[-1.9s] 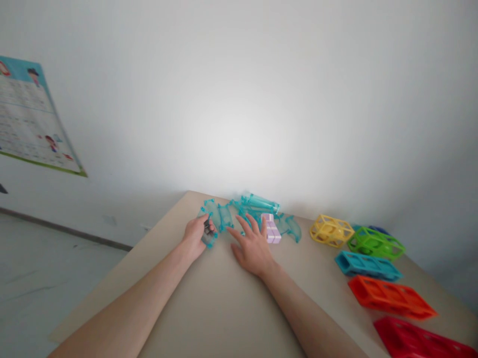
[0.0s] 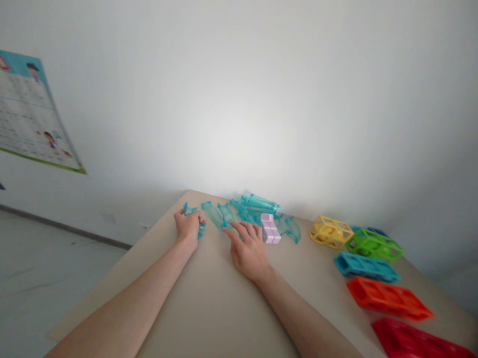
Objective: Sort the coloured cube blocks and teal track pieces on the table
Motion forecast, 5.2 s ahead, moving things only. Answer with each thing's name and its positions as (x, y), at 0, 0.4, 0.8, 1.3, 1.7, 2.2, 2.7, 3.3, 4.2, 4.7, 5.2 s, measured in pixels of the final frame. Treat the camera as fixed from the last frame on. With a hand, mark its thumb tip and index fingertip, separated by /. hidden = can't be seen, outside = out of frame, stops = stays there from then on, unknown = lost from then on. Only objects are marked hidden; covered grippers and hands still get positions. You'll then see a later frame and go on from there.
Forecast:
curved teal track piece: (196, 219) (210, 229) (212, 228) (231, 249) (230, 247) (230, 247) (236, 260) (235, 261) (225, 251) (227, 237) (229, 231)
curved teal track piece: (248, 235) (248, 236) (263, 220) (247, 256) (251, 250) (249, 251) (249, 257) (254, 247) (236, 248) (231, 235) (233, 229)
left hand: (202, 210)/(194, 208) (217, 208)/(216, 214) (214, 206)/(223, 216) (237, 231)/(240, 233) (245, 245)/(246, 225) (240, 235)/(239, 218) (241, 242)/(243, 230) (240, 240)/(245, 227) (237, 236)/(240, 229) (226, 220)/(223, 221) (227, 222)/(224, 216)
right hand: (239, 244)/(227, 228) (260, 242)/(250, 230) (265, 223)/(263, 222) (255, 241)/(247, 245) (253, 241)/(254, 244) (250, 243)/(254, 253) (246, 247)/(240, 244) (249, 250)/(243, 239) (240, 262)/(227, 258) (240, 257)/(234, 245) (233, 254)/(233, 258)

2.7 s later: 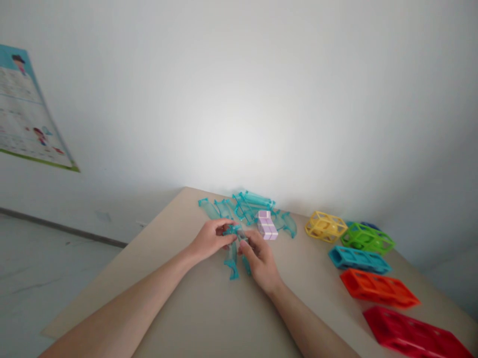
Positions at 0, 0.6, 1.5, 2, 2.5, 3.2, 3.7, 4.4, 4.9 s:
curved teal track piece: (232, 255) (231, 255) (220, 247) (223, 232) (225, 226) (237, 238) (236, 235) (254, 225) (263, 221)
curved teal track piece: (244, 251) (249, 240) (232, 242) (228, 230) (230, 224) (240, 235) (239, 231) (255, 222) (263, 218)
left hand: (237, 237)/(239, 225) (236, 235)/(241, 222) (233, 231)/(236, 225) (222, 216)/(219, 216) (223, 218)/(220, 212) (228, 224)/(231, 225) (225, 219)/(225, 222) (231, 225)/(238, 222) (216, 216)/(214, 211)
right hand: (242, 242)/(236, 239) (245, 245)/(239, 234) (236, 257)/(223, 253) (236, 252)/(230, 240) (229, 248)/(229, 253) (248, 236)/(248, 250) (254, 233)/(248, 243) unknown

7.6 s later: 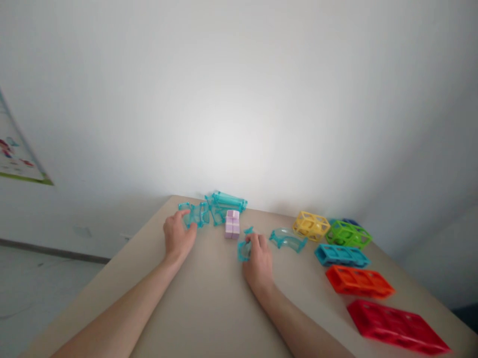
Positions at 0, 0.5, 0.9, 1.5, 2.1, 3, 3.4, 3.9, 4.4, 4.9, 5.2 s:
curved teal track piece: (246, 246) (267, 273) (257, 258) (228, 275) (229, 270) (235, 268) (238, 259) (240, 257) (241, 258) (239, 253) (247, 260)
curved teal track piece: (244, 250) (233, 255) (212, 265) (218, 264) (223, 268) (228, 266) (234, 259) (235, 257) (236, 259) (235, 256) (243, 262)
left hand: (191, 223)/(189, 212) (234, 247)/(237, 242) (228, 238)/(233, 244) (221, 233)/(231, 236) (234, 261)/(231, 237) (231, 260)/(231, 235) (228, 253)/(230, 234) (226, 246)/(230, 243) (227, 246)/(231, 247) (227, 243)/(226, 228) (235, 261)/(236, 241)
right hand: (256, 259)/(246, 243) (240, 261)/(251, 256) (241, 256)/(240, 241) (240, 269)/(230, 269) (229, 262)/(233, 256) (231, 262)/(234, 271) (238, 257)/(243, 263) (239, 257)/(240, 255) (241, 254)/(240, 252) (252, 243)/(245, 242) (247, 259)/(242, 238)

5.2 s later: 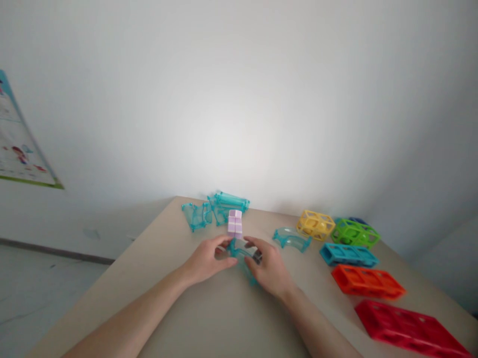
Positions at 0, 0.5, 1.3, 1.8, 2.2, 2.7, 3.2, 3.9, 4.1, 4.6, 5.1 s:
curved teal track piece: (247, 259) (277, 264) (271, 251) (311, 259) (313, 257) (301, 252) stops
curved teal track piece: (245, 262) (275, 267) (270, 254) (311, 263) (313, 260) (300, 255) stops
lilac cube block: (235, 223) (235, 223) (235, 223) (235, 223) (235, 223) (235, 225) (223, 235) (205, 232) (199, 232) (189, 227) (189, 236)
straight teal track piece: (232, 199) (232, 199) (232, 199) (232, 199) (232, 199) (232, 199) (232, 199) (229, 198) (229, 200) (230, 202) (223, 206)
straight teal track piece: (231, 205) (231, 205) (231, 205) (231, 205) (231, 205) (231, 205) (231, 205) (228, 204) (227, 205) (228, 208) (221, 211)
curved teal track piece: (191, 217) (191, 217) (191, 217) (191, 217) (191, 217) (190, 210) (189, 206) (185, 207) stops
left hand: (236, 260)/(238, 241) (231, 254)/(236, 241) (230, 253)/(236, 241) (229, 253)/(236, 241) (229, 250)/(235, 242) (207, 227)/(202, 213) (195, 218)/(193, 213) (212, 241)/(215, 225) (204, 239)/(206, 230) (197, 234)/(195, 228) (201, 233)/(199, 227)
right hand: (250, 258)/(244, 238) (288, 252)/(277, 239) (270, 232)/(284, 217) (275, 236)/(285, 222) (279, 237)/(288, 224) (234, 257)/(232, 241) (215, 283)/(212, 257) (238, 212)/(236, 199) (237, 212)/(238, 199) (236, 213)/(238, 207) (234, 220)/(228, 209)

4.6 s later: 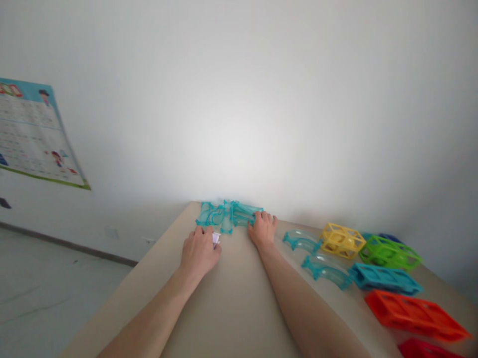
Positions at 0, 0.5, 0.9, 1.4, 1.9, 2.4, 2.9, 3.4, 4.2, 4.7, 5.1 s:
lilac cube block: (214, 240) (220, 249) stops
straight teal track piece: (246, 210) (240, 214) (247, 214) (269, 214) (259, 253) (256, 269) (254, 271) (252, 272) (288, 285) (293, 291) (321, 310)
straight teal track piece: (244, 216) (238, 219) (241, 216) (261, 222) (243, 263) (248, 273) (236, 273) (242, 272) (293, 296) (295, 302) (323, 322)
left hand: (214, 242)/(212, 236) (218, 242)/(216, 235) (220, 243)/(220, 235) (222, 233)/(220, 226) (249, 247)/(253, 243) (252, 253)/(253, 238) (246, 246)/(247, 232) (247, 248)/(246, 232) (260, 289)/(267, 270) (252, 272)/(257, 259) (251, 270)/(255, 262)
right hand: (253, 221)/(254, 216) (251, 229)/(244, 218) (253, 225)/(249, 220) (269, 226)/(271, 229) (247, 272)/(248, 270) (250, 274)/(263, 294) (248, 278)/(260, 298) (244, 283)/(254, 300) (261, 296)/(249, 253) (264, 302)/(267, 276) (289, 296)/(293, 276)

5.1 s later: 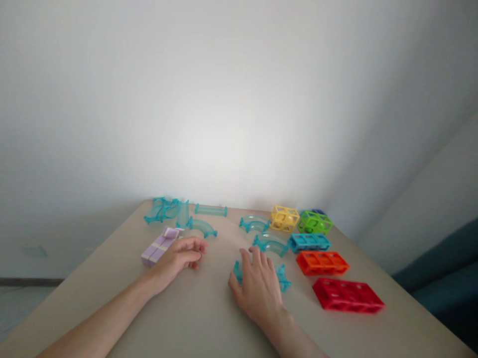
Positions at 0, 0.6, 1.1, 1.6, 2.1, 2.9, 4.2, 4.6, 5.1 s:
straight teal track piece: (261, 274) (280, 268) stops
straight teal track piece: (262, 283) (280, 278) stops
straight teal track piece: (211, 210) (211, 210) (209, 209) (205, 214) (212, 202) (203, 219) (206, 267) (205, 264) (202, 259)
straight teal track piece: (183, 214) (183, 214) (183, 214) (183, 214) (183, 214) (195, 226) (190, 248) (193, 259) (192, 258)
curved teal track piece: (202, 227) (202, 227) (202, 227) (202, 227) (202, 227) (191, 244) hidden (194, 229) (194, 229)
left hand: (202, 255)/(208, 247) (205, 255)/(209, 252) (172, 231)/(177, 229) (172, 232)/(173, 227) (174, 234)/(175, 229) (182, 236)/(179, 229) (194, 235)/(192, 246) (200, 240)/(196, 257) (198, 239)/(200, 253)
right hand: (237, 270)/(241, 253) (244, 264)/(241, 241) (215, 215)/(216, 205) (207, 217)/(209, 216) (206, 205)/(211, 207) (194, 214)/(197, 216) (201, 245)/(199, 240) (206, 243)/(199, 247) (200, 250)/(198, 242)

